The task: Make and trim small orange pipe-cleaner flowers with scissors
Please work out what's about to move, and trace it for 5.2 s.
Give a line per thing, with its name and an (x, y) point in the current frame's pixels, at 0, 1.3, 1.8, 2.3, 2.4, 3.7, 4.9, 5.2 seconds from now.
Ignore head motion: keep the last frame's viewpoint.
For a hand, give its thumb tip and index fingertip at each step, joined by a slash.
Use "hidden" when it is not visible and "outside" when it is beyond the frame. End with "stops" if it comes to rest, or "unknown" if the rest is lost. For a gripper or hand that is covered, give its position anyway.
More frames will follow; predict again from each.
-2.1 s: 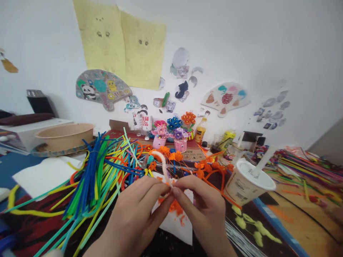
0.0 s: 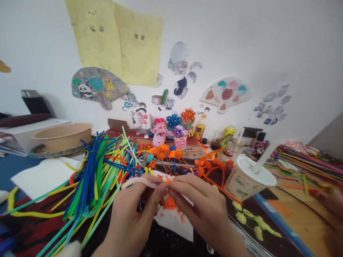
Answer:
pale pink pipe cleaner: (146, 182) (155, 198) (150, 189) (143, 218) (142, 207) (135, 200) (150, 178) (150, 176)
left hand: (164, 186)/(163, 201) (164, 190)/(171, 194) (169, 185)/(168, 200) (160, 195)/(164, 211) (160, 192)/(163, 209) (147, 185)/(152, 197) (148, 192)/(160, 192) (150, 188)/(157, 200)
right hand: (173, 192)/(166, 192) (173, 186)/(170, 197) (172, 188)/(166, 186) (199, 172)/(194, 182) (193, 178)/(188, 185) (177, 174)/(175, 184) (161, 181)/(162, 197) (161, 176)/(160, 193)

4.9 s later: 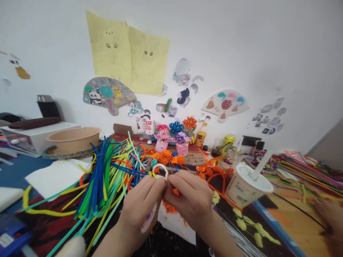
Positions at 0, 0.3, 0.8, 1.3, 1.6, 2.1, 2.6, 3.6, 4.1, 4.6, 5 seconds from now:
pale pink pipe cleaner: (160, 178) (160, 177) (142, 199) (128, 193) (128, 189) (148, 187) (159, 179) (164, 180) (162, 181) (162, 175) (161, 177)
left hand: (158, 191)/(169, 191) (160, 187)/(167, 198) (153, 184)/(159, 190) (141, 179)/(147, 186) (142, 180)/(147, 192) (158, 186)/(157, 199) (159, 180)/(158, 195) (162, 188)/(166, 186) (160, 189)/(162, 186) (162, 183)/(163, 185) (160, 182)/(162, 183)
right hand: (169, 181)/(170, 196) (170, 177)/(168, 192) (178, 184)/(175, 190) (152, 197)/(160, 209) (143, 224)/(147, 228) (163, 190)/(163, 187) (168, 185)/(166, 193) (179, 196)/(167, 186) (175, 198)/(165, 190) (174, 191)/(166, 180) (167, 186)/(162, 184)

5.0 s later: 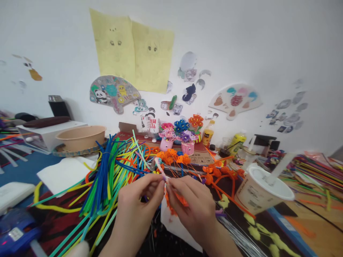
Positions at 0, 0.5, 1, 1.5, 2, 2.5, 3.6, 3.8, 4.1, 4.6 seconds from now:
pale pink pipe cleaner: (165, 178) (166, 180) (169, 181) (172, 180) (180, 193) (174, 188) (179, 197) (175, 192) stops
left hand: (164, 184)/(166, 185) (165, 185)/(167, 188) (167, 190)/(170, 199) (169, 188)/(172, 197) (143, 173)/(141, 182) (170, 188)/(173, 192) (147, 174)/(139, 187) (163, 185)/(163, 190) (171, 193)/(173, 200) (171, 193)/(173, 199)
right hand: (171, 189)/(166, 186) (171, 188)/(167, 189) (172, 194)/(173, 203) (168, 189)/(172, 196) (178, 187)/(183, 199) (173, 191)/(178, 201) (179, 203)/(186, 210) (177, 200)/(182, 208) (178, 200)/(182, 209) (176, 199)/(177, 206)

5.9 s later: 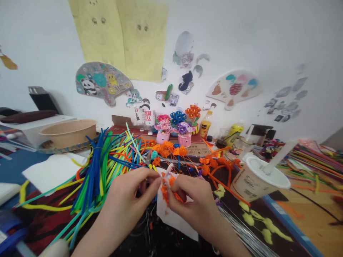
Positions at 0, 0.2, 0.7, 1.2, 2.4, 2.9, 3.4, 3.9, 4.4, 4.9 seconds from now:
pale pink pipe cleaner: (167, 183) (169, 183) (194, 235) (196, 229) (197, 229) (201, 230) (204, 220) (204, 225) (203, 238) (206, 248)
left hand: (157, 180)/(158, 183) (164, 185)/(165, 191) (164, 187)/(166, 197) (164, 188)/(161, 204) (165, 192)/(170, 198) (139, 173)/(137, 183) (163, 188)/(166, 188) (168, 194)/(169, 210) (144, 174)/(137, 188) (171, 186)/(168, 195)
right hand: (172, 190)/(181, 203) (171, 191)/(181, 206) (172, 193)/(176, 203) (168, 194)/(176, 203) (166, 195)/(179, 207) (166, 199)/(180, 215) (172, 193)/(184, 208) (169, 200)/(183, 211) (172, 208)/(190, 219) (169, 211)/(185, 219)

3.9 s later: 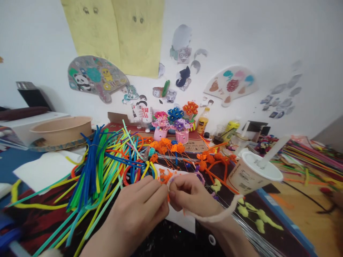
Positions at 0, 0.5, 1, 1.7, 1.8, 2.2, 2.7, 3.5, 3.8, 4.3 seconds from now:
pale pink pipe cleaner: (199, 218) (199, 230) (202, 239) (196, 234) (196, 233) (202, 231) (203, 237) (205, 233) (204, 232) (201, 234)
left hand: (164, 190)/(166, 205) (140, 171)/(134, 185) (167, 182)/(164, 190) (164, 182)/(160, 189) (164, 183)/(161, 189) (160, 190)/(165, 183) (162, 193)/(167, 188) (131, 168)/(123, 181) (158, 186)/(157, 189) (160, 190)/(162, 200)
right hand: (166, 195)/(179, 205) (169, 203)/(186, 213) (166, 206)/(181, 213) (165, 195)/(164, 205) (163, 194)/(163, 203) (165, 186)/(165, 197) (167, 191)/(170, 203) (169, 200)/(169, 216) (167, 195)/(167, 211) (164, 198)/(168, 212)

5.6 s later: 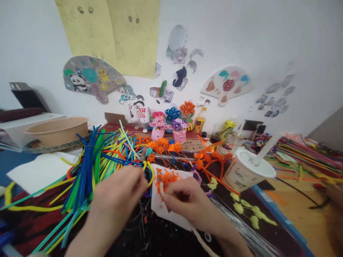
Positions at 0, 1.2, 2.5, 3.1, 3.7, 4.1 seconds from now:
pale pink pipe cleaner: (194, 231) (198, 228) (185, 228) stops
left hand: (141, 175)/(140, 187) (161, 186)/(160, 197) (156, 180)/(158, 182) (141, 172)/(140, 181) (154, 178)/(158, 177) (151, 178)/(155, 178)
right hand: (161, 195)/(173, 213) (162, 183)/(166, 199) (161, 176)/(164, 193) (167, 178)/(175, 196) (160, 181)/(167, 200) (159, 182)/(168, 201)

